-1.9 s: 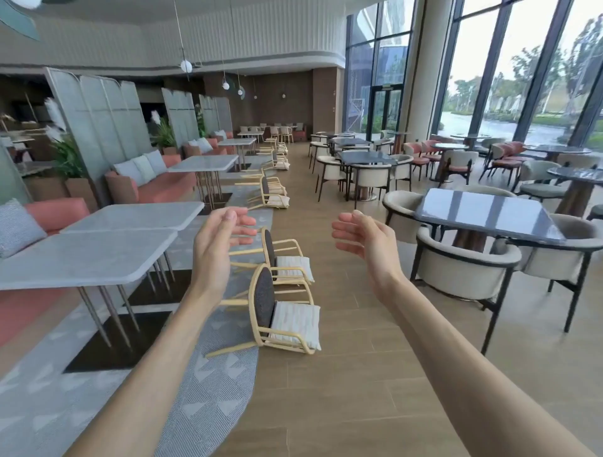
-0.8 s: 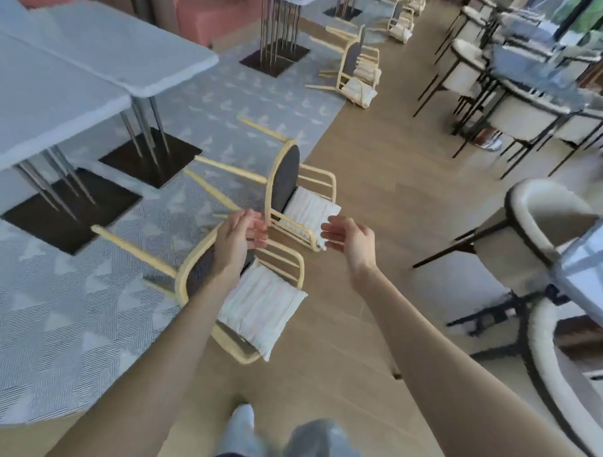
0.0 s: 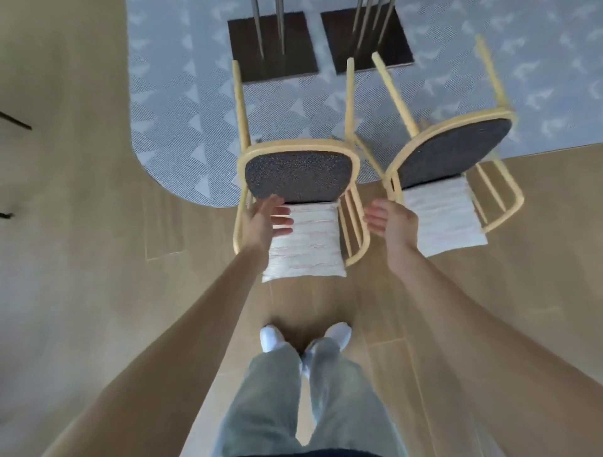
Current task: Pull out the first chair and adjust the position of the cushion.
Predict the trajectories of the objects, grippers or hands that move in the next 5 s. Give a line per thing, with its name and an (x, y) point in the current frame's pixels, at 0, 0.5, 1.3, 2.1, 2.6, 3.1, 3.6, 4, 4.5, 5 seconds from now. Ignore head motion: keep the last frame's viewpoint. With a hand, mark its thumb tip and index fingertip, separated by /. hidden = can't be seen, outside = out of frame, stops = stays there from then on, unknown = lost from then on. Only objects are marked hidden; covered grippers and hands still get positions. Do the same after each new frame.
wooden armchair with striped cushion: (300, 196) (300, 196) (301, 195) (303, 179) (299, 133) (296, 92) (295, 60) (295, 55) (277, 67) (277, 67)
left hand: (276, 198)/(284, 204) (288, 264)/(290, 264) (291, 275)/(288, 270) (287, 266)/(287, 263) (279, 207)/(276, 205) (270, 110)/(267, 118) (269, 40)/(267, 53) (270, 21)/(269, 29) (341, 18)/(349, 22) (450, 101)/(457, 106)
right hand: (381, 206)/(370, 207) (331, 257)/(329, 259) (310, 273)/(310, 272) (311, 263)/(312, 262) (316, 209)/(320, 209) (312, 110)/(317, 119) (312, 40)/(315, 51) (312, 25)/(315, 40) (376, 10)/(367, 19) (542, 105)/(535, 106)

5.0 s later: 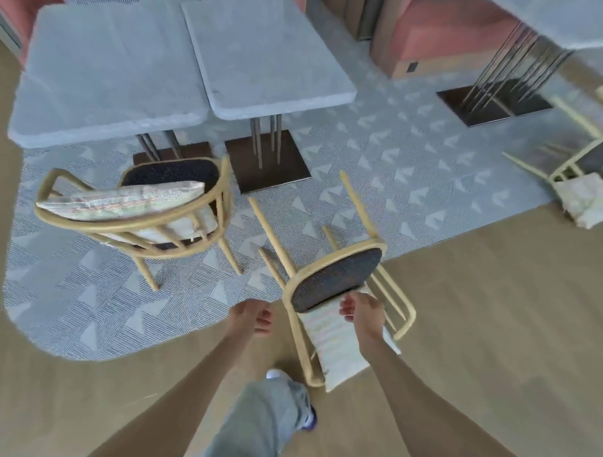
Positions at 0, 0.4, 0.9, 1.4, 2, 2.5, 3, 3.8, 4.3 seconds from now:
wooden armchair with striped cushion: (337, 294) (337, 294) (337, 294) (337, 294) (324, 292) (332, 295) (352, 287) (364, 234) (345, 197)
left hand: (262, 308)/(270, 311) (335, 300)/(342, 303) (388, 323)/(393, 320) (377, 366)/(380, 363) (354, 376)/(347, 373) (352, 373)/(350, 372) (376, 365)/(372, 368) (376, 279)/(368, 289) (341, 224)/(340, 234)
right hand: (351, 298)/(342, 304) (412, 303)/(406, 308) (417, 309)/(413, 315) (389, 361)/(387, 364) (363, 364)/(362, 363) (363, 365)/(363, 361) (392, 358)/(391, 356) (396, 271)/(393, 273) (365, 219)/(369, 223)

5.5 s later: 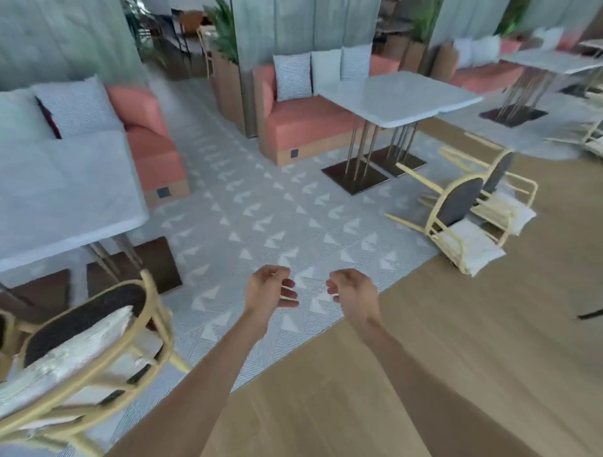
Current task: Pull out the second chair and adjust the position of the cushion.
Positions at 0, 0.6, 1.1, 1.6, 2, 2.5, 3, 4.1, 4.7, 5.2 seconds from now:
wooden armchair with striped cushion: (457, 221) (457, 221) (457, 221) (457, 221) (457, 221) (457, 221) (457, 221) (436, 230) (461, 211) (479, 181)
left hand: (287, 275)/(291, 277) (589, 219)/(593, 221) outside outside (581, 159)/(587, 159) (548, 180)/(550, 179) (517, 223)/(515, 224) (479, 266)/(471, 269) (509, 248)/(506, 247) (525, 197)/(527, 199)
right hand: (333, 278)/(327, 288) outside outside outside outside (568, 173)/(567, 175) (520, 222)/(519, 223) (487, 266)/(483, 266) (520, 239)/(517, 241) (537, 189)/(536, 192)

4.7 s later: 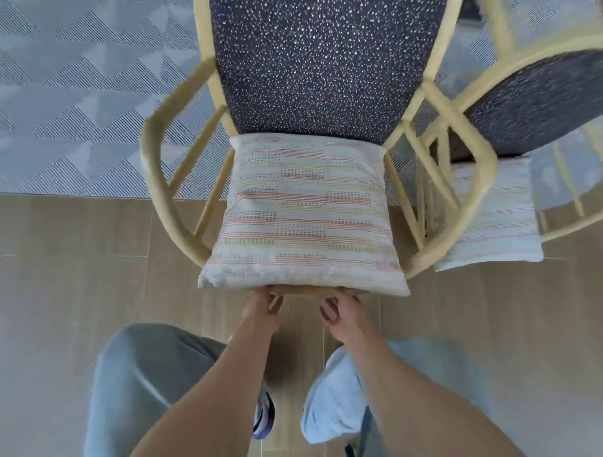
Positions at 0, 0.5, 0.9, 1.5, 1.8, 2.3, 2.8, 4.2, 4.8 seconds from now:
wooden armchair with striped cushion: (309, 141) (312, 81) (313, 40) outside outside (260, 16) stops
wooden armchair with striped cushion: (509, 155) (509, 155) (509, 155) (509, 155) (509, 155) (509, 155) (509, 155) (466, 161) (464, 159)
left hand: (275, 287)/(273, 280) (277, 191)/(258, 206) (271, 34)/(269, 68) outside outside outside outside (462, 266)/(463, 264) (460, 270)/(456, 261)
right hand: (329, 290)/(331, 287) (401, 196)/(402, 208) (411, 40)/(411, 71) outside outside outside unknown

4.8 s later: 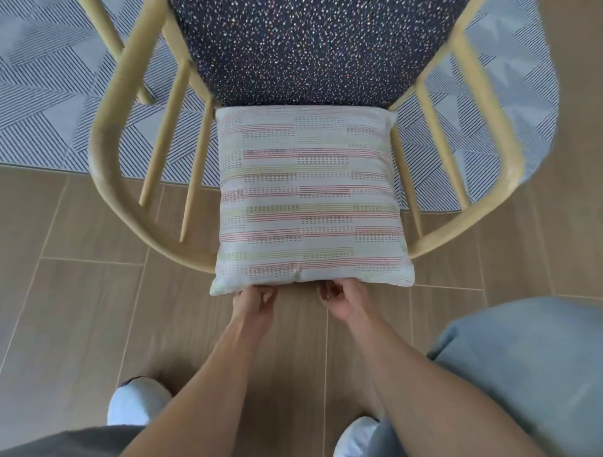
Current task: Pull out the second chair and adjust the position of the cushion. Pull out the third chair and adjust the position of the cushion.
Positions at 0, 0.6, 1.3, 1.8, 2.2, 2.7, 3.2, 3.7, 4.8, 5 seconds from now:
wooden armchair with striped cushion: (306, 118) (314, 69) outside outside outside outside outside outside hidden hidden
left hand: (273, 297)/(266, 279) (251, 293)/(241, 282) unknown
right hand: (323, 281)/(329, 271) (347, 291)/(351, 285) unknown

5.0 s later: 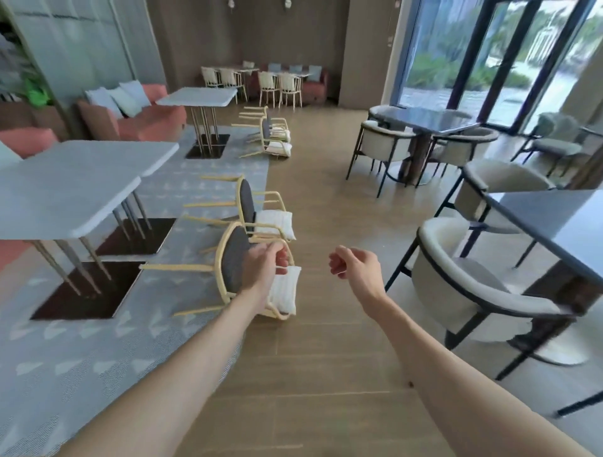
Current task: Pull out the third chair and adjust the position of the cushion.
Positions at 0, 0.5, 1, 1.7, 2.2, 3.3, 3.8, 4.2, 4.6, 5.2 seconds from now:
wooden armchair with striped cushion: (243, 271) (243, 271) (243, 271) (243, 271) (243, 271) (242, 287) (239, 273) (233, 244) (216, 231) (176, 225)
left hand: (281, 247)/(287, 253) (286, 169)/(292, 170) (264, 155)/(267, 157) (282, 240)/(285, 236) (292, 284)/(292, 283) (294, 302)/(290, 302) (294, 288)/(290, 289) (281, 250)/(284, 253) (253, 225)/(255, 232) (198, 212)/(201, 216)
right hand: (339, 251)/(330, 265) (322, 162)/(319, 170) (287, 142)/(287, 149) (282, 215)/(284, 215) (295, 269)/(295, 271) (298, 292)/(295, 290) (294, 275)/(293, 274) (284, 237)/(284, 239) (255, 209)/(259, 213) (206, 194)/(210, 196)

